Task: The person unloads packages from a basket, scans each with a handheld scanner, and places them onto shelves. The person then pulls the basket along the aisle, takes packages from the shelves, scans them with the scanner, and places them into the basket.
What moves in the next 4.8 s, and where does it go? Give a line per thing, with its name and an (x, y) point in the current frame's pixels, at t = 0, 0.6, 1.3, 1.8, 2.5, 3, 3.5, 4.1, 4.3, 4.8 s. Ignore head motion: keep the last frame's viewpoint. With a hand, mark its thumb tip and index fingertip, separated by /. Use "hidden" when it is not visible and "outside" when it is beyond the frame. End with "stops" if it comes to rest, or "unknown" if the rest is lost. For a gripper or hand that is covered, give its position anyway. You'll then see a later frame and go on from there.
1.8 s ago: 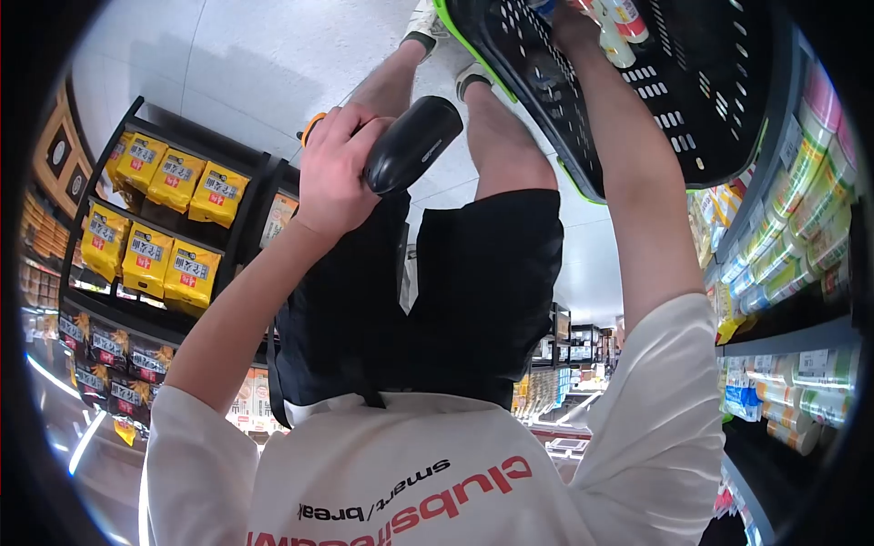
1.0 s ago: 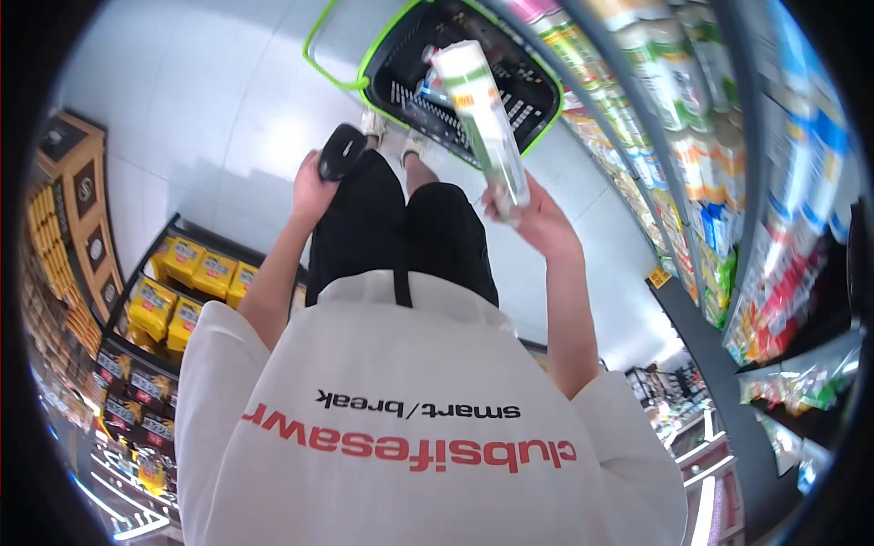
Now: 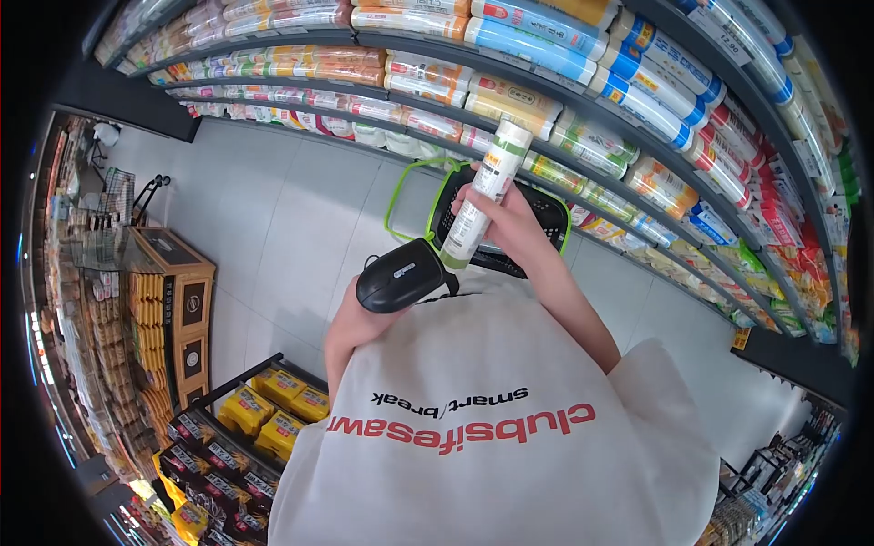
black handheld barcode scanner: (400, 276) (451, 252) (462, 231) (461, 230) (449, 221) (426, 218) (431, 206) (421, 191) (429, 188) (443, 190)
green and white noodle pack: (485, 194) (526, 197) (577, 236) (611, 203) (749, 123) hidden hidden hidden hidden hidden
left hand: (415, 300)/(409, 278) (453, 277)/(445, 262) (469, 258)/(466, 242) (468, 255)/(463, 246) (458, 245)/(459, 224) (439, 243)/(438, 213) (444, 233)/(444, 207) (437, 221)/(432, 206) (443, 216)/(438, 200) (456, 218)/(455, 197)
right hand: (472, 195)/(473, 172) (506, 203)/(519, 184) (577, 218)/(560, 205) (587, 207)/(630, 171) (717, 142)/(734, 121) unknown

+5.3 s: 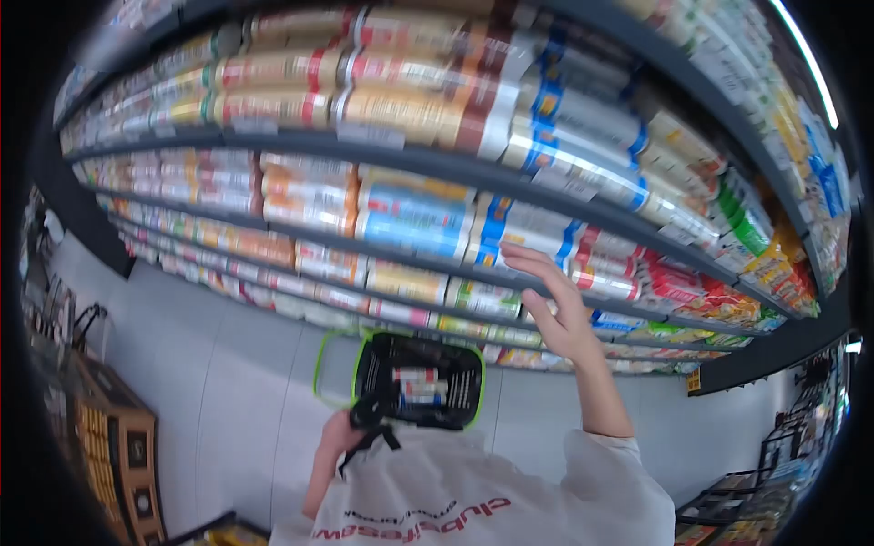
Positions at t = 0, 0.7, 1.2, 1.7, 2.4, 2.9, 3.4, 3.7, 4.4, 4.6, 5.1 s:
black handheld barcode scanner: (366, 414) (352, 460) (385, 435) (364, 429) (369, 434) (308, 419) (288, 395) (313, 413) (356, 403) (363, 405) (396, 410)
red and white noodle pack: (415, 374) (415, 374) (415, 374) (409, 381) (430, 375) (385, 394) (396, 350) (439, 375) (475, 352) (485, 350) (482, 354)
left hand: (371, 427)/(363, 416) (359, 471)/(353, 469) (382, 445)/(377, 437) (363, 433)/(358, 428) (366, 446)/(361, 436) (311, 433)/(304, 423) (298, 414)/(291, 402) (322, 433)/(314, 408) (369, 423)/(362, 403) (376, 424)/(368, 405) (401, 432)/(399, 414)
right hand: (519, 295)/(509, 268) (482, 449)/(480, 453) (402, 372)/(401, 365) (392, 375)/(388, 366) (422, 374)/(436, 368) (407, 396)/(398, 402) (406, 382)/(345, 354) (459, 402)/(395, 384) (457, 367)/(471, 344) (472, 357)/(477, 343) (470, 375)/(480, 346)

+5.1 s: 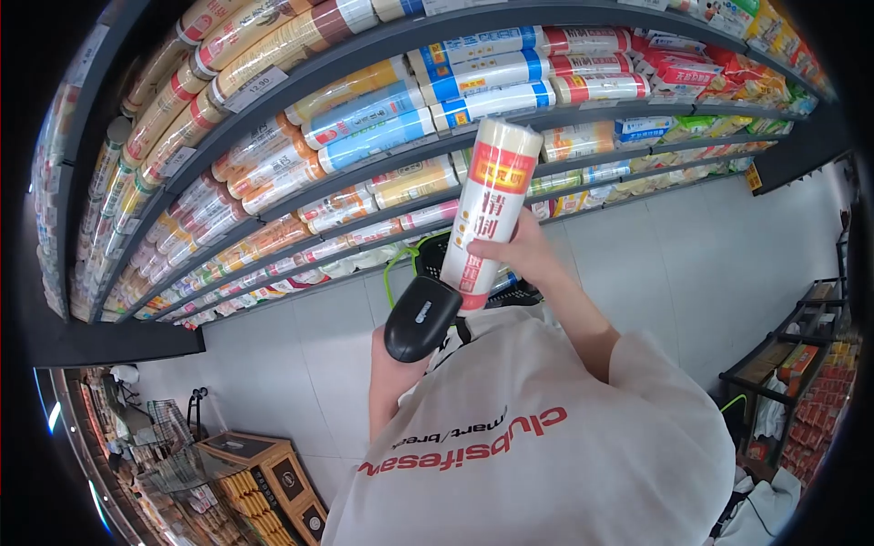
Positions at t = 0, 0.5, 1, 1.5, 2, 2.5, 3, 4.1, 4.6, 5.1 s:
black handheld barcode scanner: (421, 318) (426, 315) (420, 315) (402, 315) (367, 326) (351, 340) (361, 346) (390, 334) (381, 363) (379, 369)
red and white noodle pack: (489, 216) (499, 246) (495, 237) (528, 277) (476, 264) (459, 273) (540, 280) (578, 306) (428, 277) (437, 285)
left hand: (436, 339)/(426, 321) (433, 341)/(425, 321) (430, 340)/(421, 324) (411, 343)/(403, 327) (382, 349)/(376, 339) (367, 357)/(361, 345) (376, 366)/(371, 355) (403, 358)/(394, 344) (401, 376)/(395, 372) (398, 381)/(393, 376)
right hand: (472, 246)/(473, 208) (489, 231)/(486, 231) (481, 258)/(506, 213) (523, 281)/(526, 270) (485, 283)/(464, 267) (468, 256)/(441, 263) (533, 267)/(528, 277) (564, 305)/(572, 303) (435, 307)/(415, 263) (435, 310)/(429, 265)

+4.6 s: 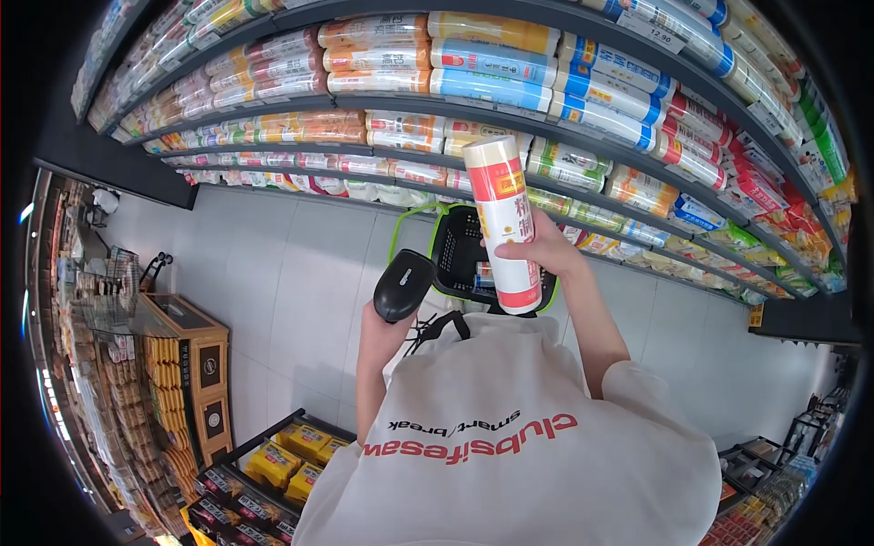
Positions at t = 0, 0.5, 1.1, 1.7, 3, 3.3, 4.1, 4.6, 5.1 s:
black handheld barcode scanner: (403, 285) (397, 290) (414, 272) (478, 261) (416, 275) (428, 269) (483, 250) (461, 283) (459, 300)
red and white noodle pack: (504, 224) (497, 238) hidden hidden (707, 130) (701, 117) (703, 119) hidden hidden
left hand: (417, 307)/(412, 301) (411, 310)/(407, 304) (422, 294)/(419, 284) (474, 286)/(473, 268) (433, 289)/(426, 295) (445, 285)/(438, 286) (494, 267)/(486, 263) (460, 297)/(453, 290) (458, 314)/(451, 303)
right hand: (499, 253)/(492, 207) (486, 258)/(494, 218) (576, 382)/(584, 383) (552, 397)/(555, 401) (700, 154)/(702, 120) (716, 130)/(725, 118) (696, 113)/(701, 108) (688, 122)/(690, 117) (520, 278)/(523, 271)

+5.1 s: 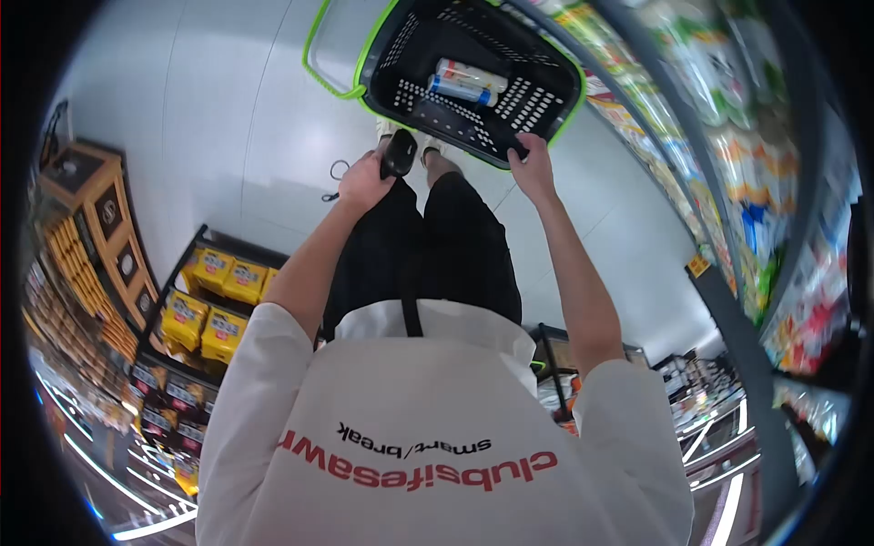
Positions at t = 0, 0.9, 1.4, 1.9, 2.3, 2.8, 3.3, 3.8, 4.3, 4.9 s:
black handheld barcode scanner: (399, 153) (388, 149) (376, 147) (223, 250) (241, 518) outside outside (172, 500) (204, 491) (229, 501)
cream noodle pack with orange band: (470, 75) (457, 73) (466, 70) (516, 488) (477, 477) (585, 503) (657, 345) (628, 315) (670, 352) (565, 468)
left hand: (391, 179)/(384, 154) (380, 152)/(379, 138) (366, 169)/(364, 150) (239, 271)/(225, 253) (288, 529)/(266, 515) (325, 545)/(297, 538) (355, 538)/(334, 533) (277, 529)/(253, 493) (303, 512)/(286, 485) (371, 519)/(334, 491)
right hand: (513, 149)/(522, 137) (449, 75)/(453, 60) (468, 76)/(478, 55) (732, 518)/(597, 317) (673, 538)/(408, 446) (753, 515)/(719, 464) (728, 368)/(729, 323) (658, 343)/(654, 324) (718, 410)/(724, 345) (678, 451)/(674, 388)

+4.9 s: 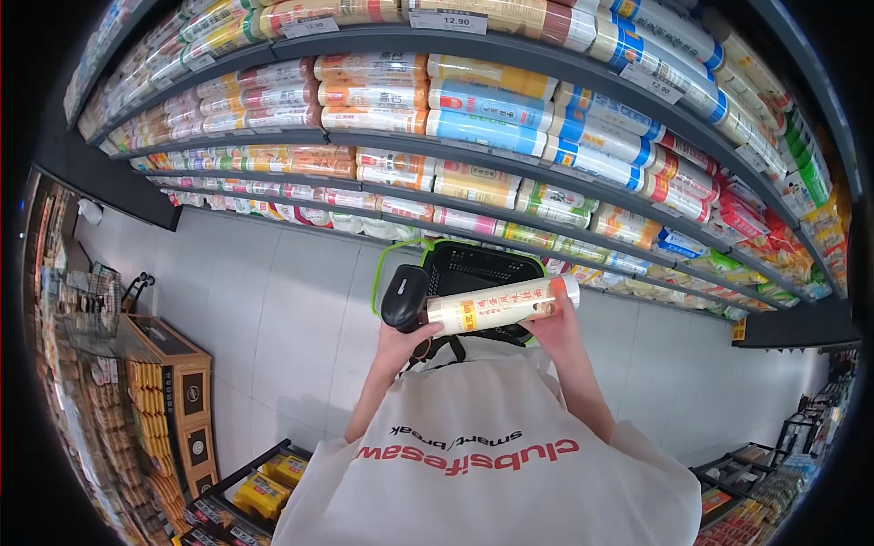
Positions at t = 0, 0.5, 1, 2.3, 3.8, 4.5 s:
black handheld barcode scanner: (404, 298) (423, 296) (418, 298) (418, 278) (455, 283) (388, 386)
cream noodle pack with orange band: (501, 306) (518, 317) (508, 323) (770, 164) (769, 119) hidden
left hand: (441, 327)/(431, 298) (458, 325)/(444, 304) (448, 330)/(434, 300) (443, 298)/(435, 281) (475, 303)/(469, 299) (399, 396)/(393, 395)
right hand: (558, 292)/(538, 283) (568, 311)/(567, 300) (557, 320)/(553, 317) (824, 211)/(811, 194) (747, 126)/(762, 113) (568, 457)/(570, 456)

